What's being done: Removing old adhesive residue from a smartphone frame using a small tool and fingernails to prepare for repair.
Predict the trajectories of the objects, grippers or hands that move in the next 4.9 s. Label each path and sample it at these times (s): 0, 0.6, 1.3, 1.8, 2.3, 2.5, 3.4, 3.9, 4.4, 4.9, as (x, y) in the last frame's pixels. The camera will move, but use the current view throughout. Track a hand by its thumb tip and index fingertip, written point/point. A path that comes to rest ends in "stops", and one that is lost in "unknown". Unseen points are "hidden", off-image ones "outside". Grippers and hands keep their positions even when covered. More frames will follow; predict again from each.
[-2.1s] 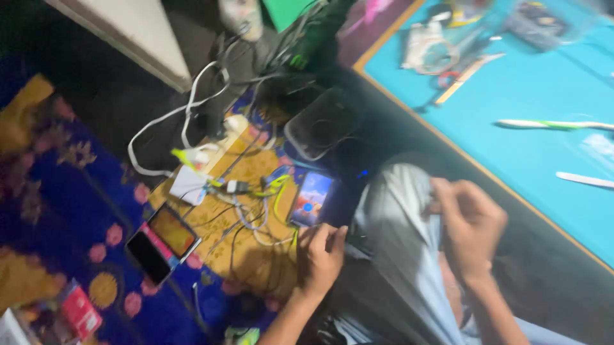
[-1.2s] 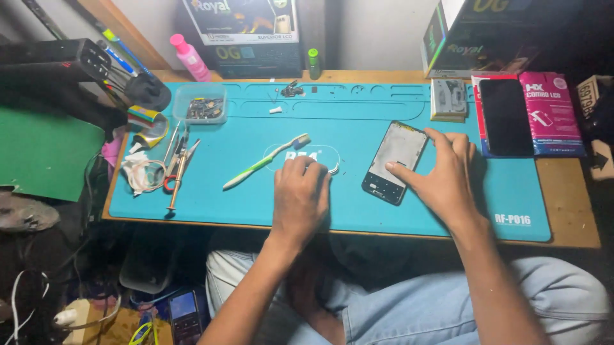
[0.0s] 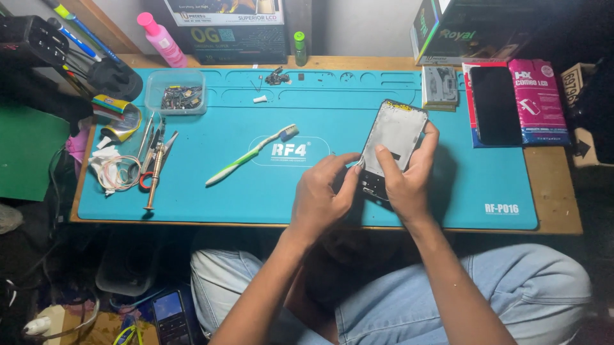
smartphone frame with silver plate: (392, 149) (392, 150) (392, 151) (391, 150) (391, 148) (390, 149) (389, 151) (389, 159) (392, 157) (383, 167)
right hand: (375, 148)/(409, 117) (374, 149)/(408, 119) (374, 149)/(410, 118) (376, 147)/(410, 116) (380, 145)/(405, 108) (378, 147)/(406, 107) (380, 149)/(411, 107) (377, 156)/(411, 119) (383, 154)/(425, 106) (375, 160)/(403, 117)

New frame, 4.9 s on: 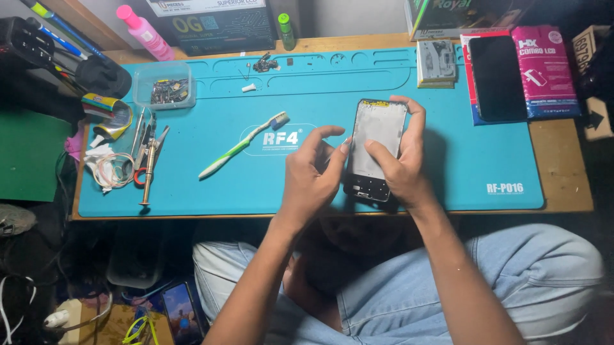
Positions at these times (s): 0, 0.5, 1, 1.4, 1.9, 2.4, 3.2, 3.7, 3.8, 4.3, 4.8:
right hand: (368, 144)/(394, 97) (360, 149)/(385, 100) (359, 151)/(386, 107) stops

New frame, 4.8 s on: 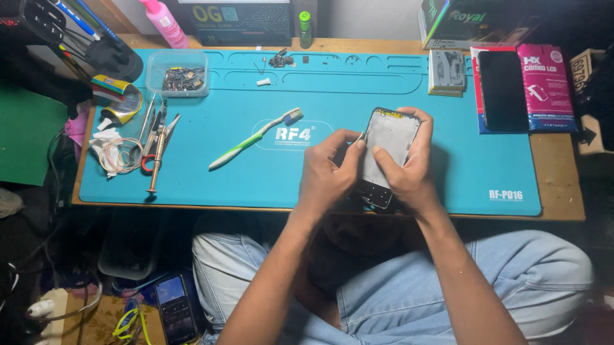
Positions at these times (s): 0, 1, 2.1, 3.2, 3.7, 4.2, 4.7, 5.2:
small metal pry tool: (359, 139) (360, 140) (348, 136) (347, 145) (359, 146) (360, 144) (364, 147) (370, 137)
left hand: (359, 144)/(367, 142) (360, 145)/(369, 143) (355, 142)/(359, 145) (349, 149)/(350, 153) (356, 151)/(362, 141) (358, 152)/(365, 141) (361, 154)/(369, 146) (372, 142)/(373, 140)
right hand: (370, 154)/(398, 111) (373, 153)/(400, 111) (392, 144)/(395, 98) (411, 128)/(390, 96) (413, 127)/(390, 97) (412, 128)/(387, 102) (414, 133)/(391, 110) (419, 117)/(389, 104)

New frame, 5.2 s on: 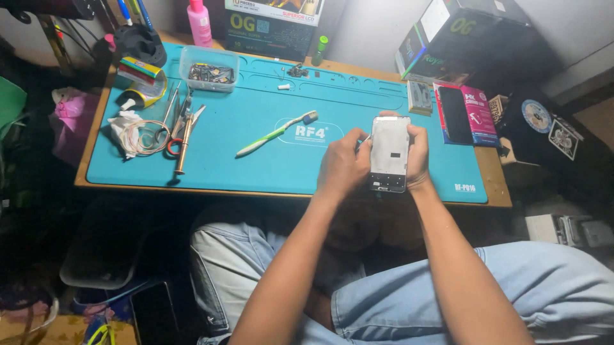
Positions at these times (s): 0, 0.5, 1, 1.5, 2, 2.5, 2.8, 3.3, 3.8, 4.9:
smartphone frame with silver plate: (390, 154) (391, 161) (380, 181) (391, 185) (389, 195) (381, 145) (450, 148) (473, 144) (474, 140) (467, 141)
small metal pry tool: (366, 141) (361, 148) (356, 165) (332, 169) (334, 164) (313, 160) (301, 159) (281, 157) stops
left hand: (367, 145)/(368, 143) (369, 146)/(369, 151) (357, 169)/(354, 171) (339, 163)/(339, 184) (354, 162)/(356, 159) (335, 152)/(334, 153) (331, 161)/(336, 155) (374, 181)/(349, 140) (392, 203)/(390, 151) (393, 276)/(415, 247)
right hand: (409, 123)/(382, 112) (407, 116)/(387, 127) (394, 150)/(364, 131) (410, 147)/(367, 134) (391, 155)/(356, 135) (403, 180)/(402, 144) (436, 146)/(457, 125) (457, 140)/(480, 125) (461, 134)/(476, 119) (450, 139)/(475, 118)

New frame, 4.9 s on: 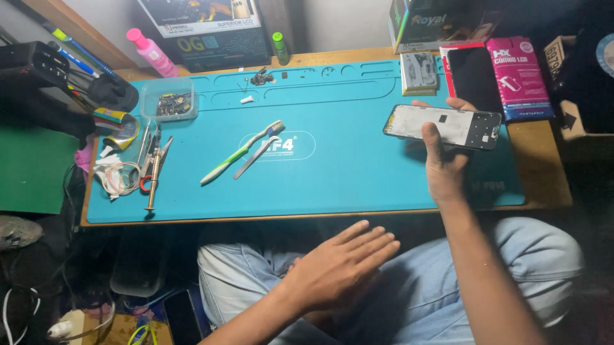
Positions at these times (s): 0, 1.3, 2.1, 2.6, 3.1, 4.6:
smartphone frame with silver plate: (442, 127) (393, 154) (392, 148) (390, 146) (390, 148) (393, 153)
small metal pry tool: (256, 157) (325, 171) (331, 180) (334, 178) (336, 177) (337, 172)
left hand: (373, 274)/(394, 242) (323, 182)/(326, 175) (334, 181)/(329, 186) (333, 181)/(329, 183) (334, 182)/(329, 183) (338, 176)/(336, 182)
right hand: (424, 127)/(449, 102) (381, 155)/(395, 127) (379, 152)/(392, 128) (378, 149)/(390, 127) (382, 146)/(392, 127) (385, 151)/(394, 130)

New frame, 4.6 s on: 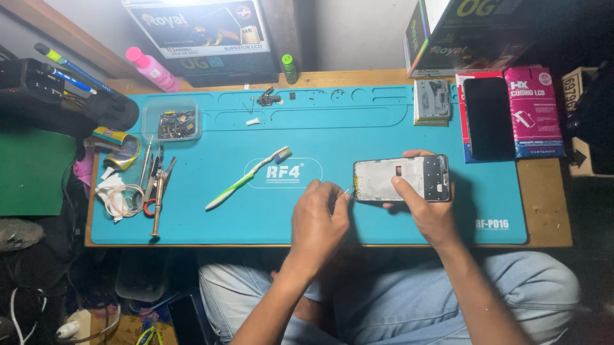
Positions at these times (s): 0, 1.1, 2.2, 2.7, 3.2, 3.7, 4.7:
small metal pry tool: (343, 195) (343, 178) (343, 180) (342, 193) (341, 189) (340, 181) (340, 200)
left hand: (343, 198)/(341, 203) (343, 183)/(337, 184) (343, 185)/(338, 187) (343, 196)/(336, 198) (340, 193)/(334, 194) (338, 185)/(334, 187) (340, 204)/(335, 207)

